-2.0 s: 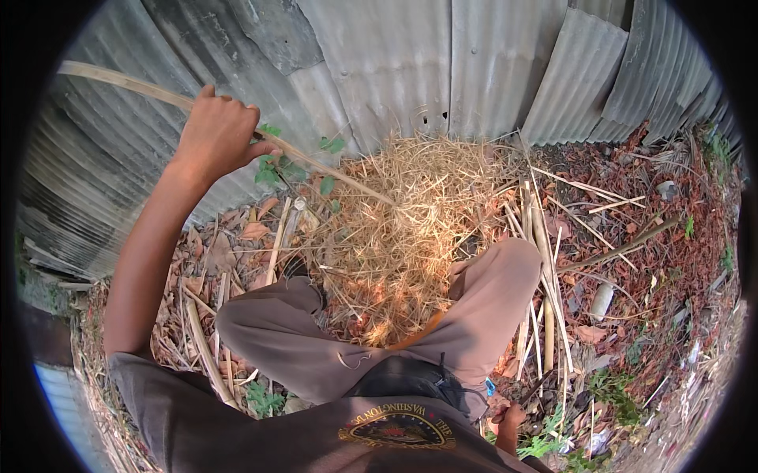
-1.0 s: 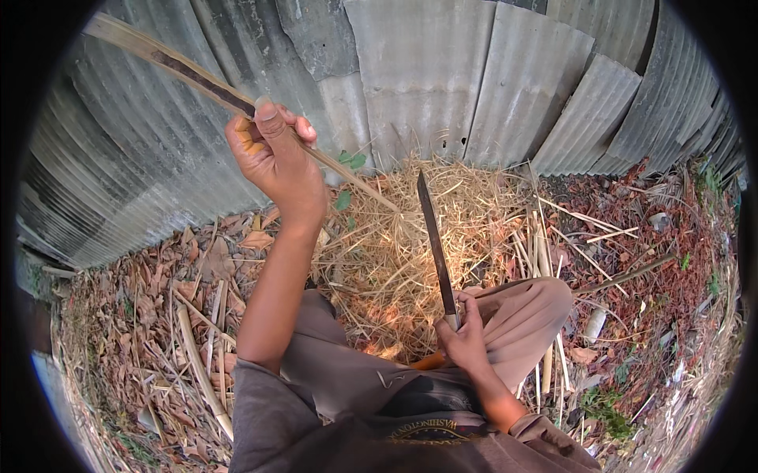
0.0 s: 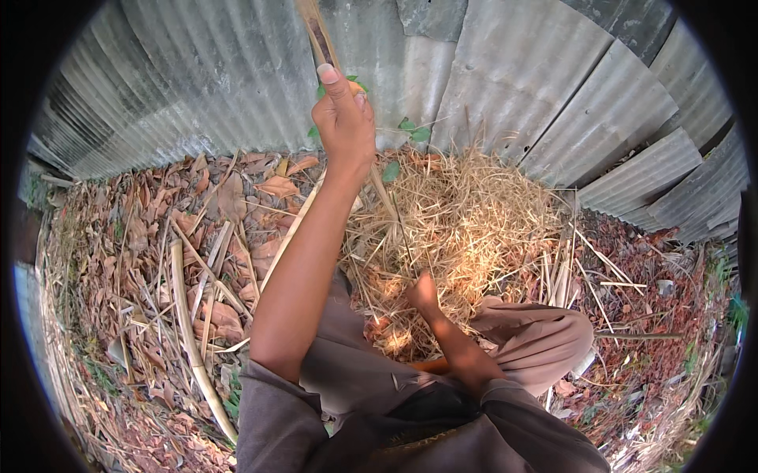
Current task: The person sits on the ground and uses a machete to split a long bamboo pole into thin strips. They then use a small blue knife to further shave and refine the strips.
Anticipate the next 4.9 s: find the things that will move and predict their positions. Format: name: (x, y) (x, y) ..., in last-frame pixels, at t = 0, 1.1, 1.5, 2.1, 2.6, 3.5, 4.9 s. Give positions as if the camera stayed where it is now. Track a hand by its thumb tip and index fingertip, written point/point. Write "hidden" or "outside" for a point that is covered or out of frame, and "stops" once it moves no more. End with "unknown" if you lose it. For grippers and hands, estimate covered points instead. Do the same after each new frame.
long bamboo strip: (372, 171) (356, 167) (360, 163) (408, 162) (388, 168) (371, 165) (378, 168)
dark-bladed machete: (406, 245) (404, 259) (427, 268) (497, 240) (405, 236) (446, 168) (466, 212)
left hand: (323, 70)/(359, 108) (301, 70)/(332, 98) (318, 84)/(352, 114) (409, 77)/(411, 104) (374, 89)/(378, 116) (318, 81)/(348, 126) (338, 76)/(360, 126)
right hand: (411, 274)/(419, 263) (402, 287)/(414, 276) (429, 308)/(434, 299) (466, 308)/(483, 291) (402, 280)/(399, 276) (432, 247)/(439, 229) (408, 260)/(424, 246)

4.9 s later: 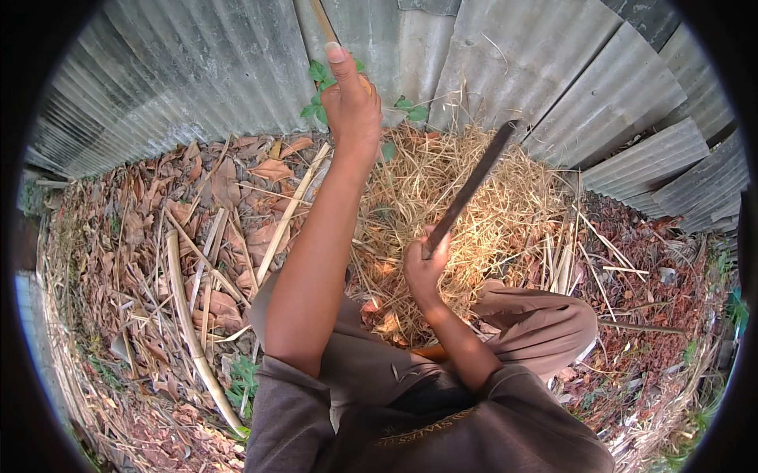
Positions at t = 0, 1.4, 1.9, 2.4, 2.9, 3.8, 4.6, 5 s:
long bamboo strip: (370, 148) (407, 165) (387, 166) (421, 148) (408, 154) (411, 145) (415, 158) (418, 158)
dark-bladed machete: (467, 193) (499, 183) (409, 254) (471, 254) (428, 248) (434, 258) (430, 272) (464, 228)
left hand: (323, 48)/(350, 102) (361, 46)/(391, 100) (331, 55)/(368, 106) (358, 43)/(398, 105) (359, 40)/(388, 96) (349, 17)/(387, 84) (371, 47)/(399, 111) (374, 47)/(400, 111)
right hand: (405, 243)/(422, 228) (480, 276)/(490, 252) (413, 291)/(412, 293) (461, 310)/(467, 300) (420, 280)/(423, 274) (431, 296)/(433, 292) (427, 300)/(435, 294) (426, 279)/(432, 272)

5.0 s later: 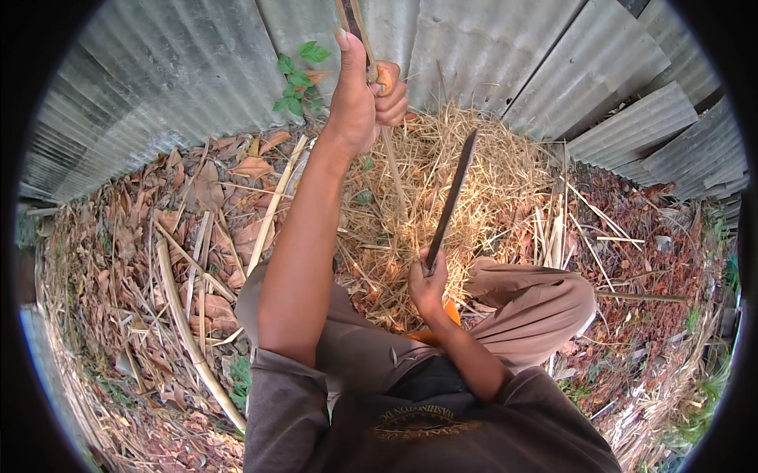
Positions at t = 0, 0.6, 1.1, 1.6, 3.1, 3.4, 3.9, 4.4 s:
long bamboo strip: (386, 136) (367, 137) (360, 126) (362, 144) (348, 136) (345, 132) (349, 145) (353, 151)
dark-bladed machete: (450, 207) (415, 259) (446, 212) (462, 185) (425, 200) (416, 221) (408, 236) (414, 265)
left hand: (329, 29)/(364, 90) (301, 43)/(342, 94) (309, 18)/(335, 50) (315, 46)/(332, 85) (294, 46)/(310, 101) (299, 48)/(310, 101) (312, 61)/(327, 111) (310, 63)/(330, 106)
right hand: (415, 262)/(421, 254) (413, 290)/(416, 288) (428, 267)/(434, 260) (418, 249)/(430, 235) (401, 262)/(407, 252) (419, 272)/(425, 261) (412, 274)/(413, 270) (415, 297)/(417, 294)

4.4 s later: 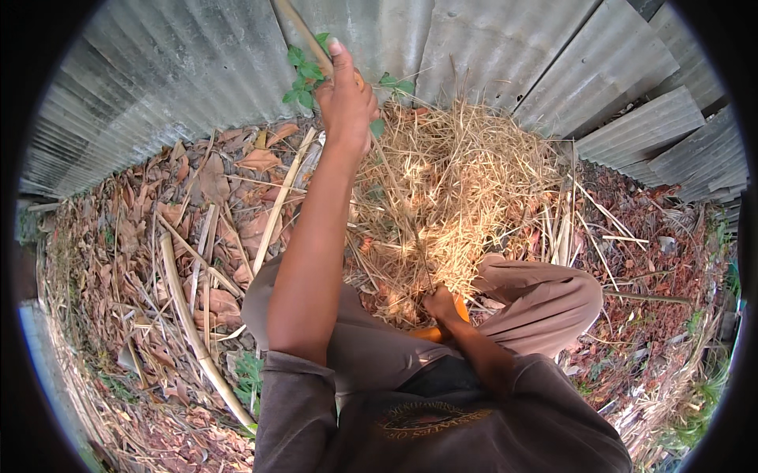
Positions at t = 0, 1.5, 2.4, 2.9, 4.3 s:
long bamboo strip: (374, 144) (365, 137) (386, 130) (367, 119) (371, 148)
dark-bladed machete: (424, 260) (472, 142) (450, 178) (429, 228) (406, 215)
left hand: (333, 53)/(352, 98) (329, 55)/(347, 104) (345, 28)/(353, 87) (312, 23)/(346, 67) (303, 24)/(335, 54)
right hand: (424, 292)/(426, 289) (431, 224)/(437, 211) (436, 258)/(442, 243) (427, 272)/(430, 267) (405, 265)/(410, 255)

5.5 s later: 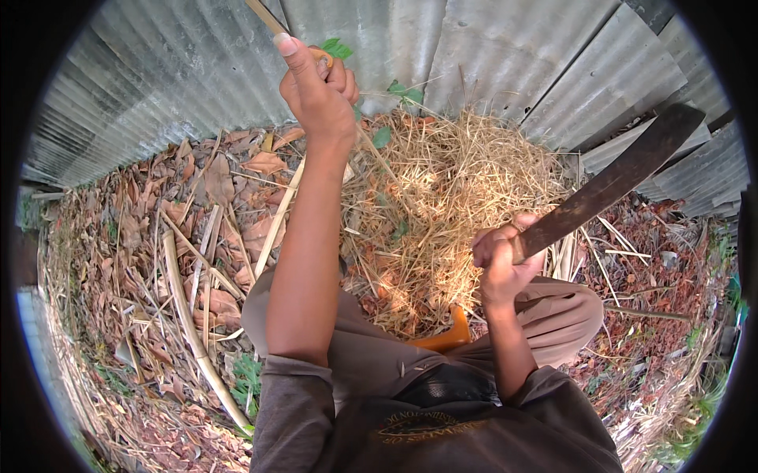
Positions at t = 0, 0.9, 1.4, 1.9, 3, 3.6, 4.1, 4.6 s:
long bamboo strip: (361, 134) (299, 183) (354, 191) (397, 169) (395, 211) (411, 317) (398, 334) (420, 233)
dark-bladed machete: (598, 193) (517, 306) (568, 343) (504, 408) (510, 392) hidden hidden hidden
small blue utility knife: hidden hidden hidden (465, 372) (471, 366) (603, 268) (566, 152) (498, 140)
left hand: (274, 43)/(321, 80) (50, 259)/(72, 250) (77, 285)/(98, 283) (74, 239)/(97, 241) (63, 267)/(95, 278) (131, 361)/(147, 361) (433, 445)/(434, 396) (464, 176)/(460, 183)
right hand: (500, 235)/(521, 215) (510, 311)/(525, 294) (555, 357)/(568, 352) (486, 406)/(503, 408) (476, 371)/(482, 371) (604, 249)/(586, 239) (541, 156)/(519, 153) (483, 151)/(487, 164)

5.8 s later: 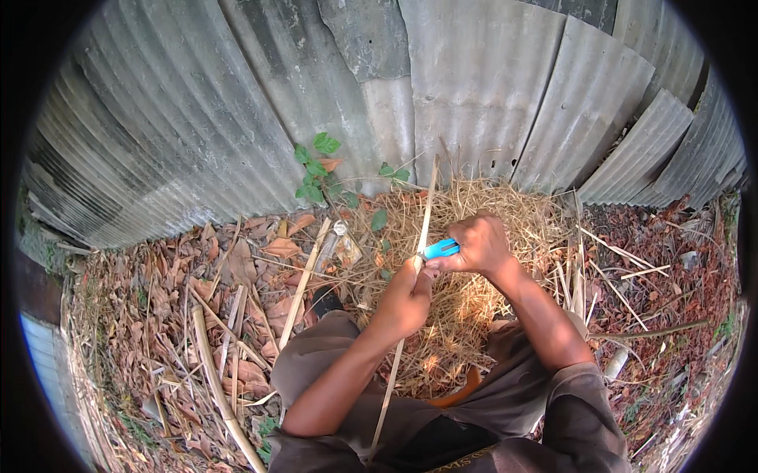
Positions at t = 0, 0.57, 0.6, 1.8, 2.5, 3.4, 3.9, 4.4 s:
long bamboo strip: (404, 329) (419, 343) (417, 339) (426, 341) (405, 331) (431, 349) (411, 343) (417, 340)
small blue utility knife: (442, 250) (513, 182) (509, 187) (486, 199) (447, 264) (521, 177) (451, 262) (458, 239)
left hand: (428, 272)/(435, 268) (458, 310)/(465, 311) (452, 305)/(459, 306) (449, 304)/(453, 300) (429, 284)/(438, 278) (451, 323)/(456, 313) (437, 283)/(430, 281) (437, 294)/(435, 290)
right hand: (428, 269)/(464, 245) (498, 175)/(519, 206) (495, 178)/(517, 209) (469, 198)/(500, 206) (429, 283)/(467, 269) (497, 175)/(519, 204) (433, 278)/(466, 268) (444, 245)/(476, 236)

